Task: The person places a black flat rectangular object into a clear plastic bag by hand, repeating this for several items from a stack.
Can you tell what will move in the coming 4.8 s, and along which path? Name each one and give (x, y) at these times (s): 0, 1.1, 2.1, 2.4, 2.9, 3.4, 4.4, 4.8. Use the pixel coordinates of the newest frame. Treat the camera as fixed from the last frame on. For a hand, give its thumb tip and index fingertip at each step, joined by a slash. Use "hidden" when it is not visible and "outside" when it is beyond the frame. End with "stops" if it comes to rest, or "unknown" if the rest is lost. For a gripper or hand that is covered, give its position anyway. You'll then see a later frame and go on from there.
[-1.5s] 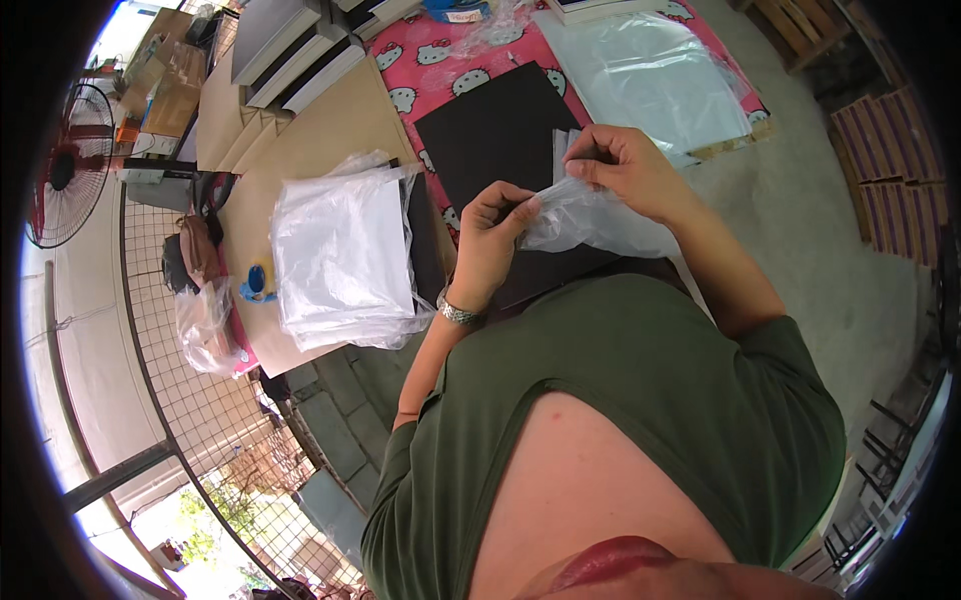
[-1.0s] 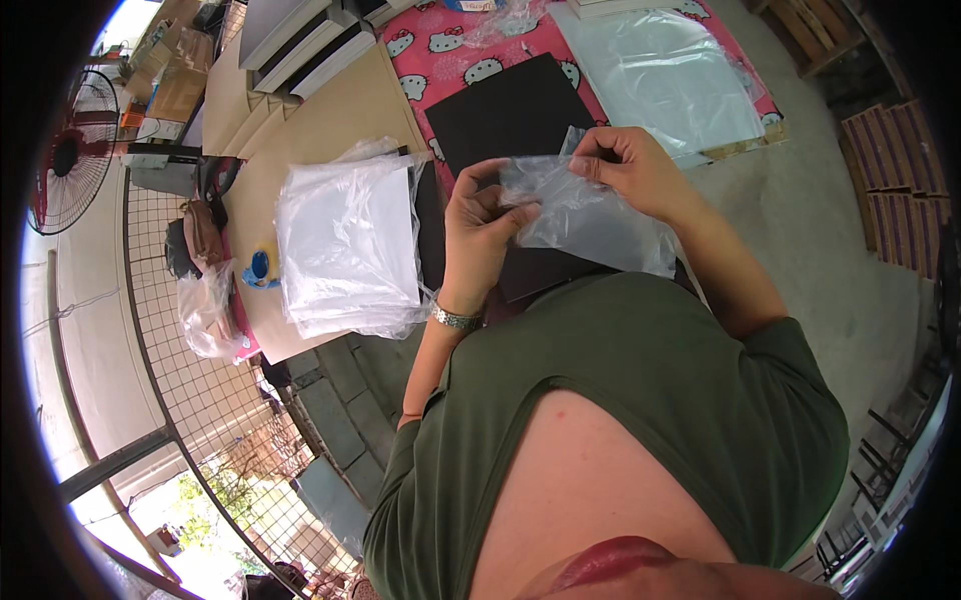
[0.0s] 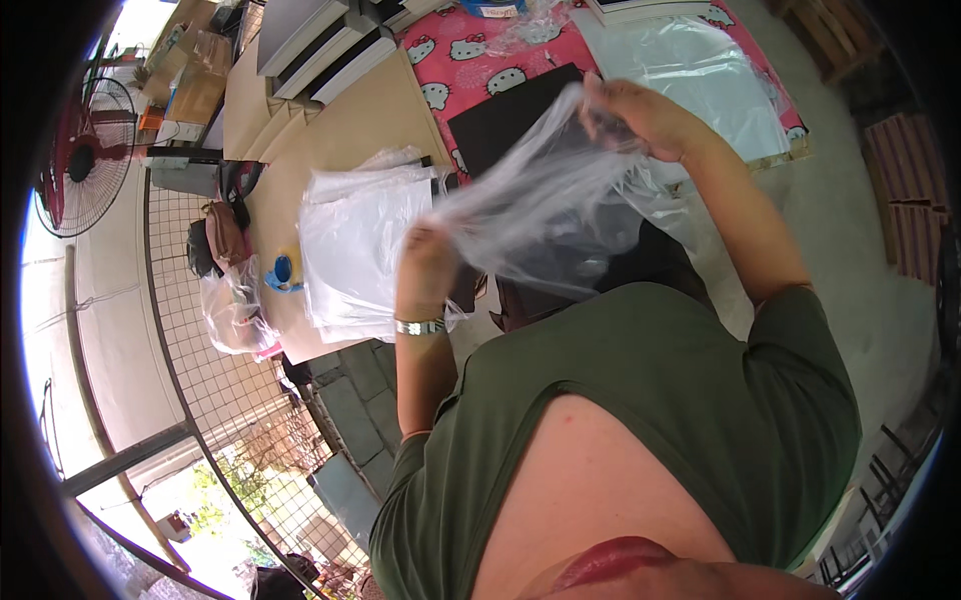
black and white flat board: (541, 172) (557, 196) (597, 334) (594, 320) (593, 324) (360, 223) (390, 262) (390, 262)
clear plastic bag: (541, 202) (506, 102) (598, 349) (592, 329) (586, 331) (340, 238) (387, 264) (387, 264)
bunch of clear plastic bags: (694, 82) (694, 82) (694, 82) (694, 82) (694, 82) (694, 82) (693, 99) (693, 126)
left hand: (437, 230)/(448, 214) (443, 130)/(443, 129) (478, 264)/(481, 268) (485, 246)/(484, 241) (508, 254)/(502, 230) (414, 292)/(422, 294) (514, 230)/(505, 226) (613, 156)/(611, 151)
right hand: (587, 114)/(586, 129) (573, 69)/(572, 64) (660, 200)/(645, 189) (652, 173)/(645, 159) (643, 195)/(622, 197) (442, 168)/(446, 157) (671, 161)/(679, 156) (633, 138)/(638, 132)

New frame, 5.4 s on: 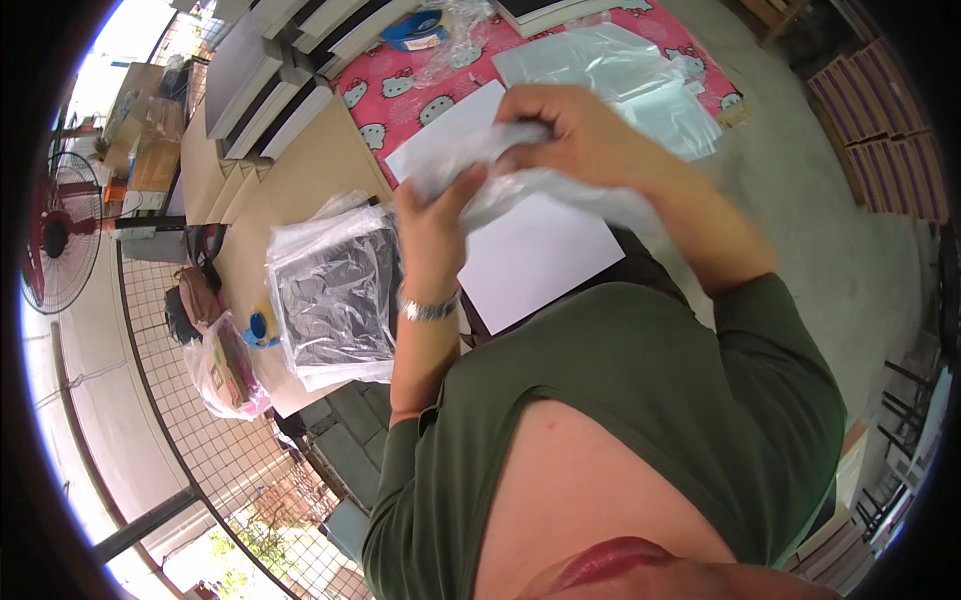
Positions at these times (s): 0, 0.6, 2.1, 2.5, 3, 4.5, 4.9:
black and white flat board: (518, 225) (518, 225) (518, 225) (518, 225) (518, 225) (569, 339) (583, 353)
clear plastic bag: hidden hidden (471, 270) (484, 249) (463, 213) (562, 345) (580, 361)
bunch of clear plastic bags: (526, 180) (468, 264) (456, 316) (462, 318) (441, 274) (423, 293) (424, 369)
left hand: (477, 169)/(469, 156) (399, 223)/(400, 205) (388, 320)/(395, 314) (411, 318)/(409, 291) (356, 234)/(374, 220) (438, 294)/(444, 291) (459, 298)/(441, 283)
right hand: (506, 156)/(513, 133) (425, 205)/(443, 195) (525, 213)/(505, 221) (514, 116)/(502, 132) (525, 103)/(523, 110) (613, 193)/(592, 181) (625, 207)/(613, 187)

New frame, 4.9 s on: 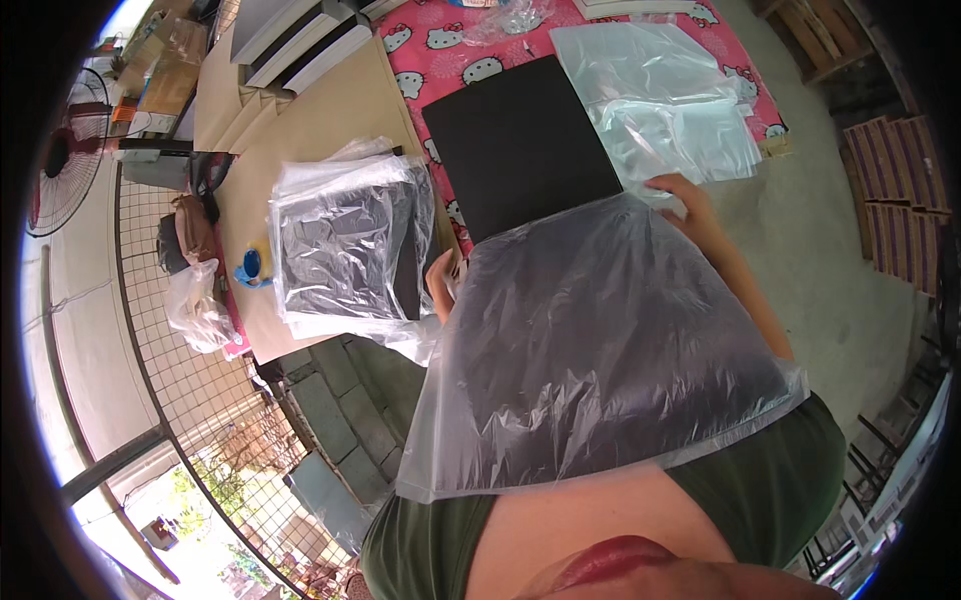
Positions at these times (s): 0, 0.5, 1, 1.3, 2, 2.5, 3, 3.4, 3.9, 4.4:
black and white flat board: (593, 345) (349, 161) (343, 250) (332, 245) stops
clear plastic bag: (589, 352) (344, 162) (336, 253) (329, 245) stops
bunch of clear plastic bags: (428, 337) (458, 321) (449, 334) (477, 253) (534, 195) (543, 234) (491, 242) (501, 208) (499, 200) (495, 201)
black and white flat board: (521, 147) (521, 147) (521, 147) (521, 147) (521, 147) (521, 147) (521, 147) (521, 147) (521, 147) (558, 171)
clear plastic bag: hidden hidden hidden hidden hidden (507, 173) (487, 153) (480, 95) (487, 95) (471, 83)
left hand: (471, 268)/(455, 249) (441, 270)/(447, 272) (410, 321)/(401, 316) (412, 183)/(407, 157) (482, 103)/(471, 98) (409, 215)/(414, 182) (345, 200)/(374, 185) (392, 122)/(408, 116) (424, 120)/(426, 122) (404, 114)/(404, 124)
right hand: (657, 207)/(650, 185) (513, 140)/(516, 126) (385, 187)/(396, 173) (429, 182)/(411, 154) (505, 55)/(505, 58) (550, 125)/(560, 136) (582, 152)/(566, 147) (563, 53)/(550, 45) (556, 66)/(560, 64) (540, 47)/(544, 42)

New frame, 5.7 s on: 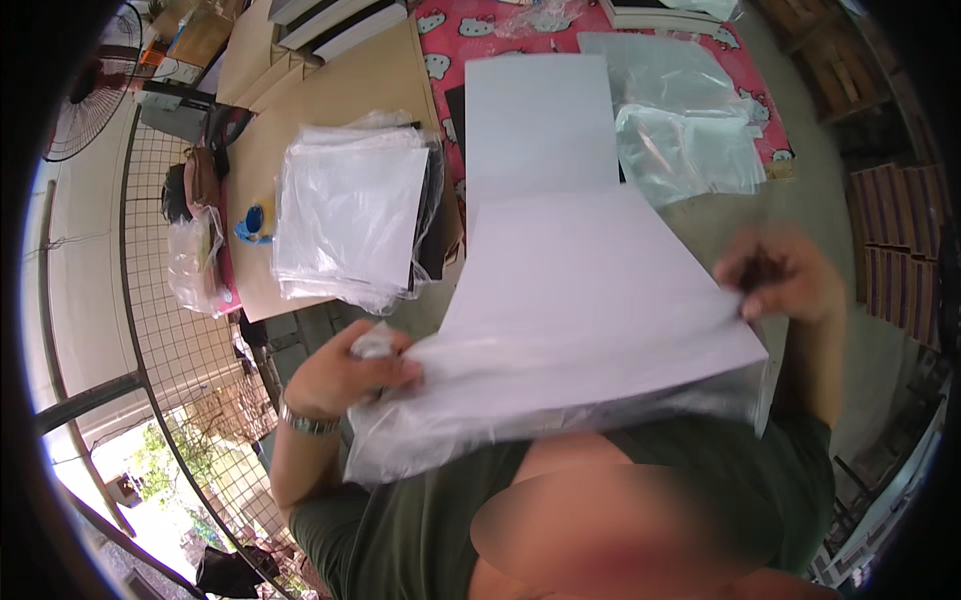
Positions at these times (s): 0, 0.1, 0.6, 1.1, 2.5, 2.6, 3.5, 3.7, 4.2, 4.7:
bunch of clear plastic bags: (393, 435) (397, 411) (386, 383) (356, 328) (441, 212) (445, 238) (447, 250) (468, 246) (454, 289) (408, 326)
black and white flat board: (578, 300) (570, 288) (529, 234) (469, 172) (572, 295) (567, 306) (438, 52) (455, 67) (510, 147) (504, 186)
clear plastic bag: (571, 382) (571, 337) (515, 281) (459, 199) (574, 311) (569, 321) (444, 69) (449, 73) (501, 119) (506, 187)
left hand: (405, 362)/(399, 350) (404, 333)/(401, 326) (355, 299)/(362, 311) (275, 247)/(305, 229) (468, 210)/(468, 214) (466, 237)/(469, 245) (390, 167)/(383, 165) (417, 177)/(407, 173) (481, 222)/(444, 197) (455, 307)/(446, 302)
right hand: (739, 309)/(719, 262) (743, 285)/(722, 238) (761, 216)/(733, 166) (769, 143)/(724, 83) (627, 175)/(613, 160) (639, 190)/(622, 169) outside (588, 91)/(596, 88) (575, 186)/(606, 131) (632, 250)/(642, 253)

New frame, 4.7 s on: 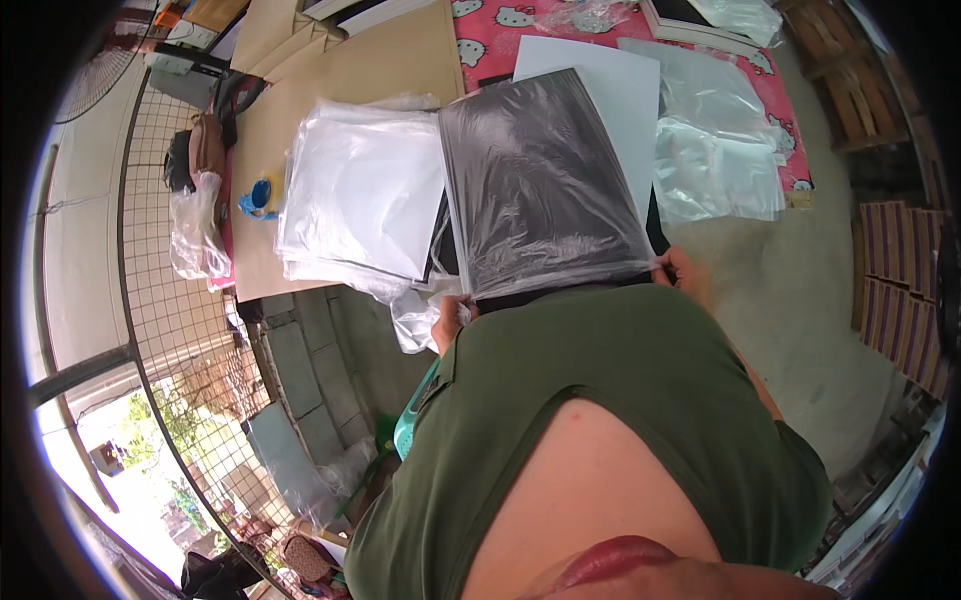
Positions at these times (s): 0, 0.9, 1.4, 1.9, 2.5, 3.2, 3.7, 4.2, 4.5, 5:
bunch of clear plastic bags: (420, 318) (470, 303) (540, 214) (551, 214) (521, 254) (505, 199) (523, 167) (412, 145) (378, 350) (544, 266)
black and white flat board: (544, 187) (366, 183) (384, 161) stops
clear plastic bag: (544, 187) (358, 181) (373, 163) stops
black and white flat board: (608, 105) (608, 105) (608, 105) (608, 105) (608, 105) (608, 105) (608, 105) (600, 75) (549, 298) (519, 143)
clear plastic bag: hidden hidden hidden hidden (629, 157) (609, 101) (595, 52) (624, 19) (628, 258) (521, 138)
left hand: (471, 302)/(462, 297) (442, 260)/(430, 251) (505, 149)/(501, 130) (536, 146)/(543, 142) (475, 220)/(493, 194) (435, 111)/(467, 105) (512, 42)/(510, 46) (323, 42)/(328, 28) (333, 268)/(334, 242) (457, 236)/(471, 233)
right hand: (655, 264)/(664, 268) (430, 147)/(429, 126) (546, 121)/(547, 117) (556, 88)/(550, 97) (681, 90)/(665, 95) (676, 112)/(658, 93) (658, 55)/(657, 51) (749, 21)/(729, 24) (767, 221)/(740, 189) (656, 206)/(643, 195)

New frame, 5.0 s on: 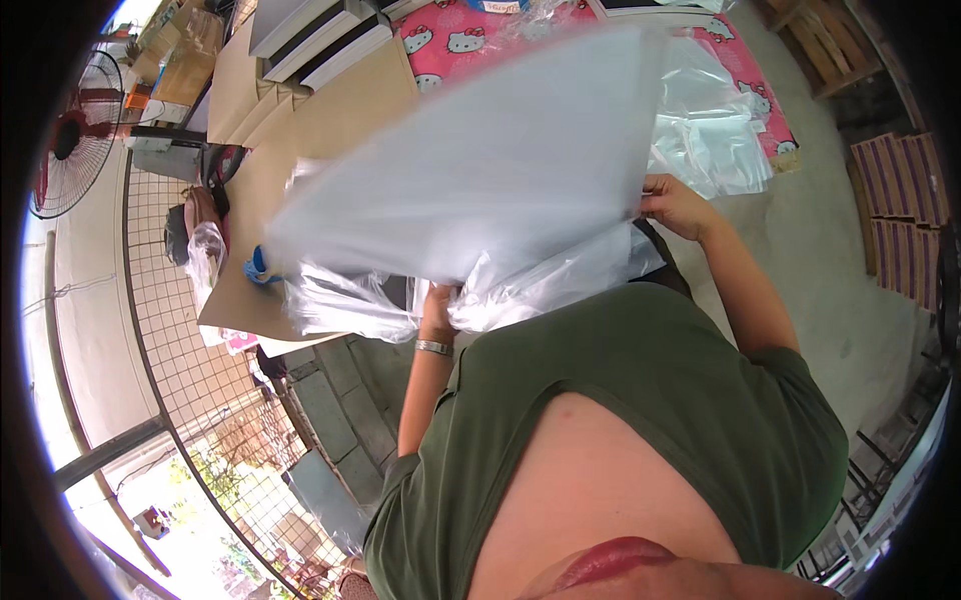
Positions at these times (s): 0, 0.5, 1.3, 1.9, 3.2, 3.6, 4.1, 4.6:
bunch of clear plastic bags: (541, 285) (545, 286) (363, 441) (481, 246) (448, 267) (570, 218) (536, 189) (530, 146)
black and white flat board: (488, 172) (511, 187) (352, 254) (344, 250) stops
clear plastic bag: (483, 172) (501, 193) (346, 257) (341, 250) stops
left hand: (450, 272)/(464, 266) (498, 328)/(491, 313) (342, 373)/(311, 342) (468, 171)/(463, 169) (424, 273)/(433, 257) (483, 315)/(487, 282) (388, 228)/(411, 208) (443, 118)/(439, 119)
right hand: (637, 205)/(621, 197) (628, 268)/(622, 242) (415, 191)/(414, 173) (503, 158)/(501, 138) (547, 208)/(529, 214) (582, 66)/(571, 83) (607, 64)/(581, 59) (571, 74)/(573, 66)

